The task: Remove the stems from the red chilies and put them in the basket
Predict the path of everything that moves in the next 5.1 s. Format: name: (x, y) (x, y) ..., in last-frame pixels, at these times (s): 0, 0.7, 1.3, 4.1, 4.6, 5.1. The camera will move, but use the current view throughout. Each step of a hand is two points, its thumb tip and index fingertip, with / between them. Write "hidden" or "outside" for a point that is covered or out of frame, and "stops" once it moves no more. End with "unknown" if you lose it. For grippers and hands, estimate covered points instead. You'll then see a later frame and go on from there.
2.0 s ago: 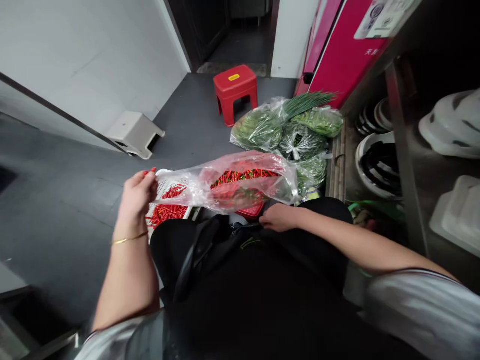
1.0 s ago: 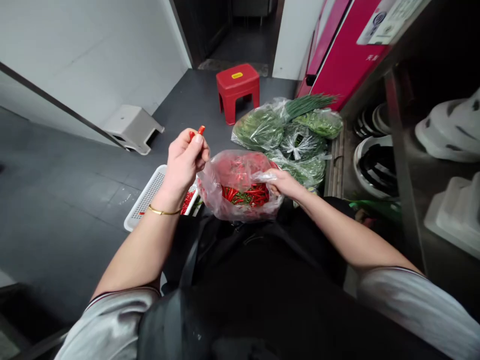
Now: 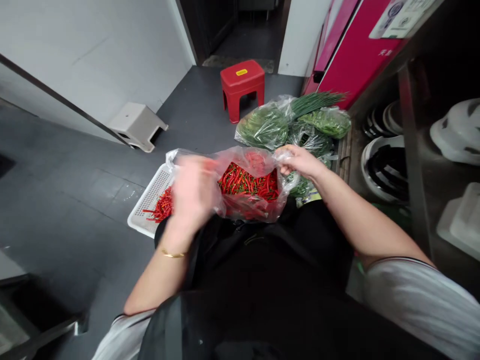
clear plastic bag: (247, 184) (245, 185) (237, 182) stops
left hand: (212, 172)/(214, 174) (213, 174)/(212, 178) (243, 193)/(239, 197) unknown

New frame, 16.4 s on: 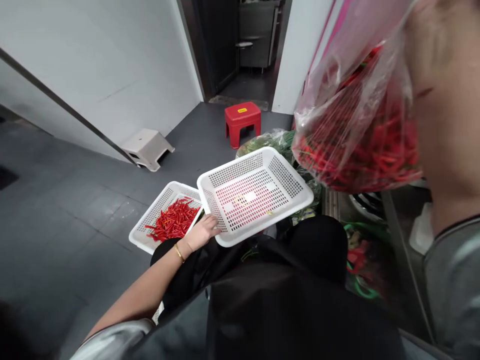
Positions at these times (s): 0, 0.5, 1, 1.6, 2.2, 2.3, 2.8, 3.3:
clear plastic bag: hidden (244, 144) (243, 194) (252, 205) (250, 187) (247, 186) (238, 161) (246, 195)
white perforated plastic basket: (253, 195) (260, 198) (247, 198) (253, 205) stops
pile of red chilies with stems: hidden (233, 174) (240, 202) (245, 213) (244, 208) (242, 207) (246, 206) (246, 202)
left hand: (218, 232)/(223, 235) (205, 172)/(219, 177) (225, 170)/(221, 181) (223, 213)/(218, 203) (200, 164)/(203, 169) (206, 164)/(209, 168) (200, 101)/(201, 106) (220, 188)/(209, 170)

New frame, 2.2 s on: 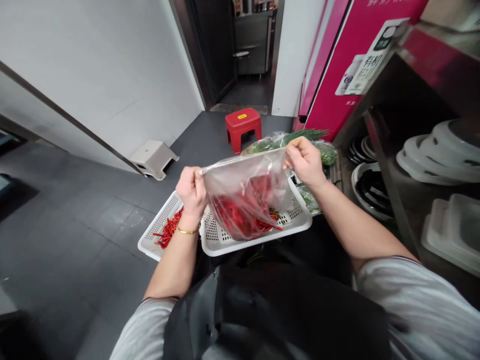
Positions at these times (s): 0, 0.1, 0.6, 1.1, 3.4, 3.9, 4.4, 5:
clear plastic bag: (246, 192) (244, 191) (234, 169) (247, 199) (325, 178) (319, 193) (327, 204) (327, 204)
left hand: (201, 172)/(205, 176) (207, 171)/(210, 175) (196, 116)/(199, 120) (222, 193)/(212, 177) (233, 227)/(229, 214) (232, 223)/(233, 215) (239, 221)/(242, 219) (226, 213)/(229, 212)
right hand: (285, 150)/(280, 155) (279, 162)/(277, 160) (255, 143)/(251, 148) (269, 180)/(268, 179) (343, 182)/(345, 187) (327, 195)/(332, 199) (243, 210)/(242, 209) (246, 201)/(246, 203)

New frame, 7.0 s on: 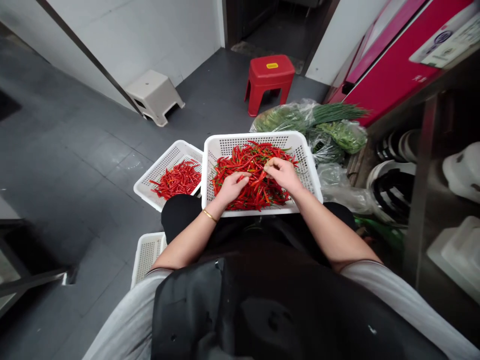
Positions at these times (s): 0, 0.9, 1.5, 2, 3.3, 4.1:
left hand: (251, 179)/(251, 179) (249, 183)/(250, 184) (258, 188)/(255, 186) (266, 193)/(267, 187) (248, 181)/(239, 185) (249, 185)/(244, 183)
right hand: (264, 168)/(264, 173) (256, 192)/(256, 192) (269, 178)/(266, 176) (268, 188)/(276, 195) (262, 200)/(258, 198) (266, 202)/(268, 197)

